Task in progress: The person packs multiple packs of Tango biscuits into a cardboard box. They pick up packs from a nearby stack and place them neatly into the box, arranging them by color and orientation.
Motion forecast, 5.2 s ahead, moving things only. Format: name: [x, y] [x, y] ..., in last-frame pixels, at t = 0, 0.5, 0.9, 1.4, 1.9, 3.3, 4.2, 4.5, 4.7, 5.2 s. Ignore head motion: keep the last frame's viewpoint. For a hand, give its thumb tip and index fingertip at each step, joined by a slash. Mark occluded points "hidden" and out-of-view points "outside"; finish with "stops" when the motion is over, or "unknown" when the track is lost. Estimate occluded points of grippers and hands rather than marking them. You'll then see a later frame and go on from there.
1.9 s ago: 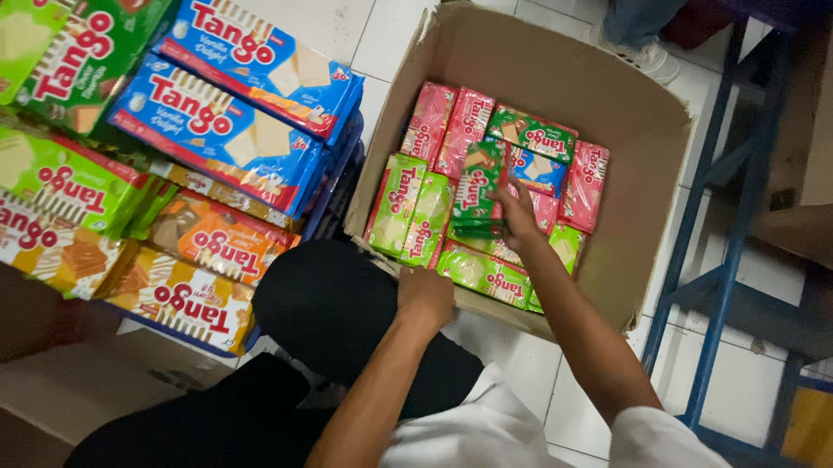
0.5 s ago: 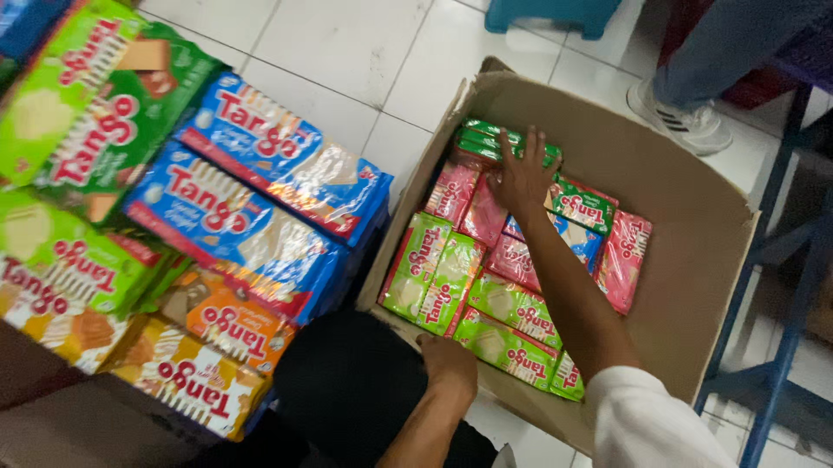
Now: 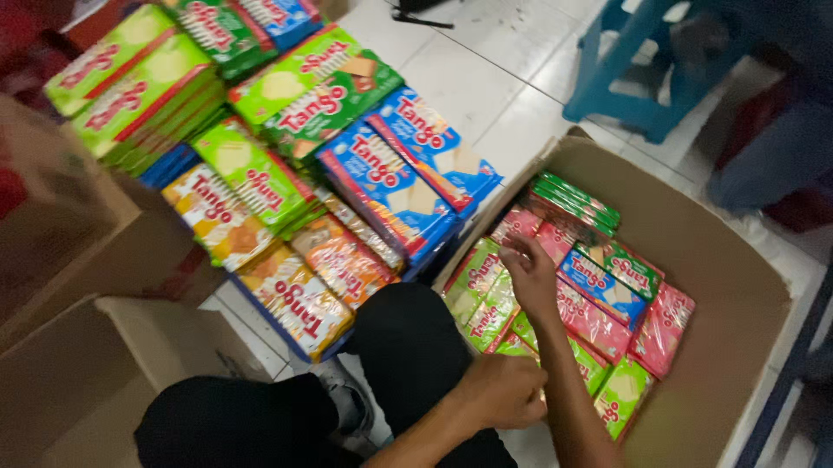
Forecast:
blue Tango wafer packs: [385, 190] [385, 191] [375, 205] [422, 258] [578, 296] [547, 218] stops
blue Tango wafer packs: [435, 147] [435, 147] [435, 147] [435, 147] [435, 147] [435, 147] [436, 148] [433, 149] [434, 156] [539, 233]
left hand: [531, 396]/[524, 387] [406, 195]/[327, 191] [385, 211]/[313, 209] [439, 290]/[353, 229] [538, 324]/[521, 285] [507, 372]/[509, 367] [479, 131]/[414, 100] [471, 140]/[409, 101] [466, 143]/[404, 105] [570, 243]/[516, 170]
right hand: [500, 252]/[505, 237] [406, 315]/[416, 303] [401, 320]/[411, 308] [504, 293]/[494, 243] [591, 310]/[617, 264] [540, 235]/[548, 201] [515, 316]/[531, 283] [516, 327]/[532, 296] [524, 330]/[540, 301] [606, 273]/[616, 224]

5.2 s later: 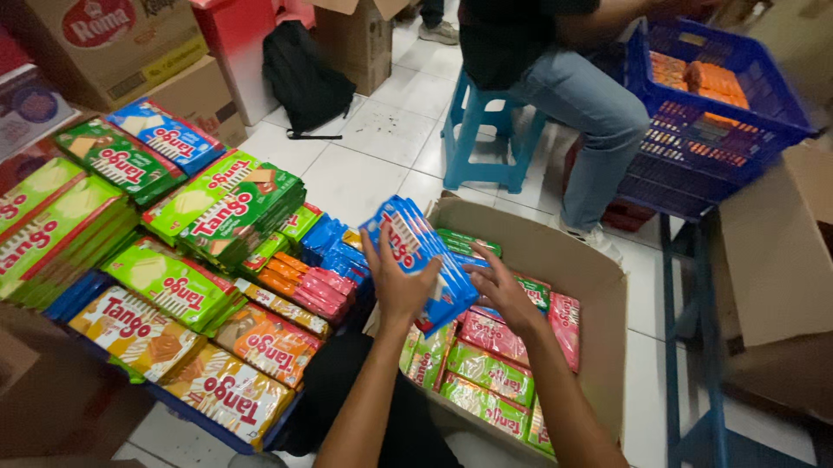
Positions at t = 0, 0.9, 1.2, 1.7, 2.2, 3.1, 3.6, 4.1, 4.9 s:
blue Tango wafer packs: [419, 264] [470, 297] [440, 281] [436, 282] [432, 284] [438, 290] stops
dark green Tango wafer packs: [243, 213] [243, 213] [243, 213] [243, 213] [243, 213] [243, 213] [243, 213] [249, 200] [315, 226]
left hand: [440, 263]/[389, 222] [426, 386]/[424, 382] [427, 382]/[427, 377] [428, 377]/[429, 376] [431, 380]/[431, 377] [439, 384]/[437, 373] [379, 308]/[381, 296] [251, 237]/[230, 203] [325, 245]/[291, 204]
right hand: [469, 277]/[473, 245] [481, 321]/[479, 280] [449, 302]/[442, 275] [429, 299]/[434, 272] [437, 279]/[479, 263] [464, 267]/[503, 258] [414, 208]/[420, 205] [279, 244]/[283, 236] [355, 229]/[367, 215]

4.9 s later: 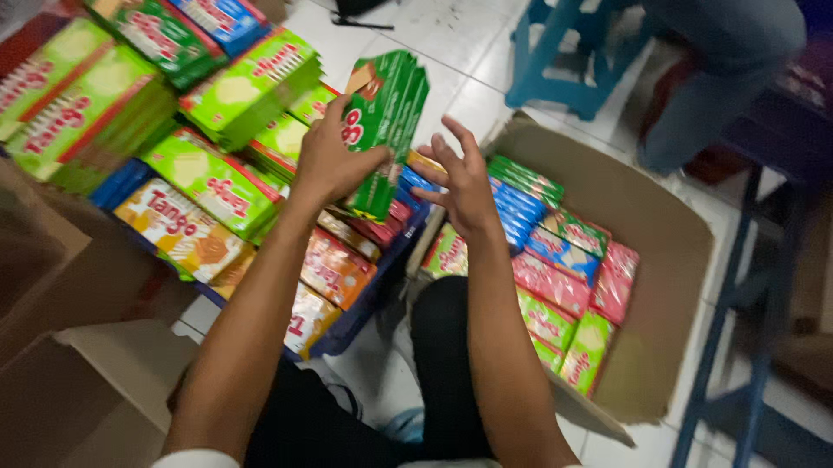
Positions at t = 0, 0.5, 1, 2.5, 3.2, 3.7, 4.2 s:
dark green Tango wafer packs: [380, 133] [562, 261] [505, 287] [475, 276] [581, 255] [568, 225] [564, 226]
left hand: [393, 158]/[355, 102] [511, 297]/[496, 286] [473, 326]/[463, 316] [461, 317]/[457, 322] [479, 315]/[472, 316] [487, 303]/[477, 313] [482, 326]/[468, 324]
right hand: [435, 144]/[444, 127] [555, 272]/[595, 220] [497, 292]/[507, 256] [472, 273]/[490, 273] [573, 253]/[604, 248] [559, 216]/[589, 214] [550, 216]/[587, 211]

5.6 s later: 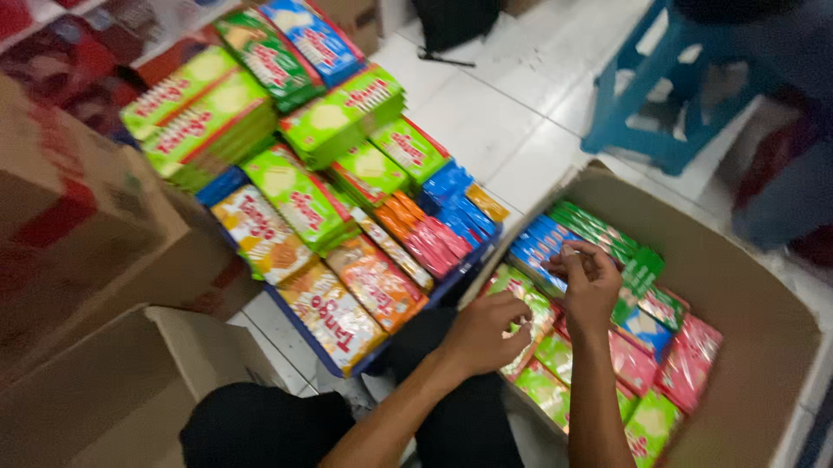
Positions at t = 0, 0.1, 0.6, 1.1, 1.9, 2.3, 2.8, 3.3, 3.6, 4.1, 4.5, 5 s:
lime green Tango wafer packs: [341, 114] [341, 114] [364, 113] [366, 124] [513, 195] [664, 330] [672, 318] [679, 294] [676, 287] [660, 321] hidden hidden
left hand: [524, 322]/[525, 318] [466, 284]/[469, 274] [344, 144]/[331, 103] [358, 138]/[349, 91] [519, 207]/[496, 156] [601, 342]/[592, 302] [533, 378]/[526, 366] [557, 376]/[544, 365] [562, 364]/[551, 355] [522, 253]/[523, 248] [259, 156]/[243, 136] [223, 151]/[195, 106]
right hand: [564, 247]/[566, 242] [526, 231]/[530, 223] [335, 238]/[327, 227] [335, 234]/[336, 223] [545, 214]/[565, 179] [678, 331]/[718, 320] [659, 312]/[706, 305] [651, 286]/[681, 287] [644, 280]/[676, 283] [550, 251]/[563, 236] [339, 206]/[343, 195] [322, 236]/[323, 226]

